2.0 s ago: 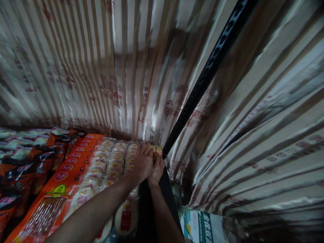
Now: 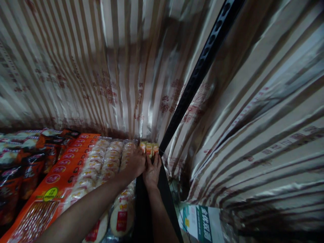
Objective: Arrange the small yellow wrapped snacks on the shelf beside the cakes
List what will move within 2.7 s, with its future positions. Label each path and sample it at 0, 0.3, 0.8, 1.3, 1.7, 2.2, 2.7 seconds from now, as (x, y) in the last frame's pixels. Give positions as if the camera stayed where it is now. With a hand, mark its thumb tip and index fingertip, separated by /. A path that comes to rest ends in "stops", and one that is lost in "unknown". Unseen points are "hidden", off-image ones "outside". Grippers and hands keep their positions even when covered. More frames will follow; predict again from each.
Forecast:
left hand: (143, 159)/(145, 156) (142, 158)/(144, 156) (143, 154)/(144, 156) (143, 148)/(146, 145) (142, 146)/(145, 145) (139, 145)/(141, 147) (149, 153)/(153, 150)
right hand: (148, 163)/(146, 154) (149, 164)/(147, 154) (151, 164)/(149, 154) (150, 163)/(150, 154) (152, 156)/(154, 149) (149, 156)/(151, 149) (149, 157)/(150, 149)

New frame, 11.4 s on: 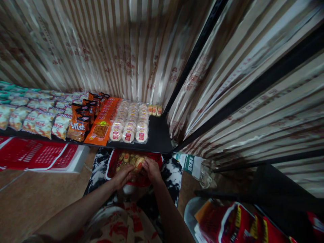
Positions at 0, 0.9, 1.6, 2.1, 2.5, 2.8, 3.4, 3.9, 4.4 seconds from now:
small yellow wrapped snack: (139, 167) (140, 160) (142, 157) (148, 149) (154, 142) (157, 138) (159, 132) (163, 124) (166, 118)
right hand: (146, 156)/(145, 159) (148, 154)/(147, 157) (149, 158)/(144, 153) (148, 153)/(151, 147) (154, 146)/(157, 139) (156, 141)/(159, 137) (159, 134)/(160, 131) (163, 125)/(164, 125) (165, 120)/(165, 121)

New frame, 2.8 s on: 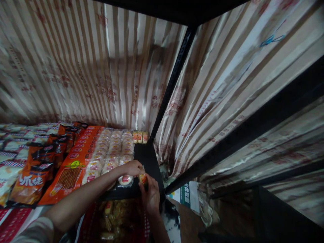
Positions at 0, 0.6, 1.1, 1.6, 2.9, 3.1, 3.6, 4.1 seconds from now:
small yellow wrapped snack: (142, 178) (145, 167) (149, 154) (151, 146) (150, 137) stops
left hand: (143, 172)/(140, 177) (146, 160)/(145, 164) (146, 150)/(148, 150) (144, 143)/(148, 141) stops
right hand: (142, 182)/(145, 175) (145, 170)/(146, 165) (148, 157)/(150, 156) (150, 149)/(151, 149) (150, 143)/(151, 141) (150, 142)/(151, 141) (150, 142)/(150, 140) (150, 141)/(151, 137)

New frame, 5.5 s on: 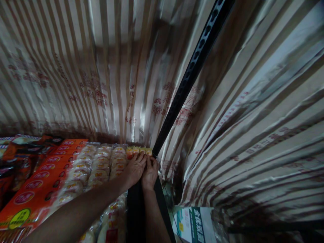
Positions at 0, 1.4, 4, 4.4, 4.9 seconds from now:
left hand: (143, 165)/(147, 159) (145, 188)/(150, 183) outside outside outside
right hand: (148, 162)/(147, 154) (148, 187)/(146, 178) unknown

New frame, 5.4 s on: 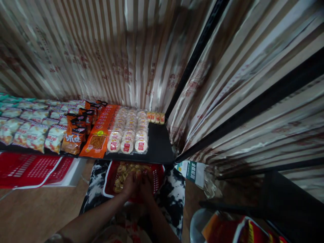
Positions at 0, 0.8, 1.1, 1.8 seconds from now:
small yellow wrapped snack: (139, 173) (148, 172) (151, 170) (157, 159)
left hand: (136, 178)/(137, 175) (146, 177)/(147, 175) (146, 173)/(149, 174) (151, 164)/(155, 157)

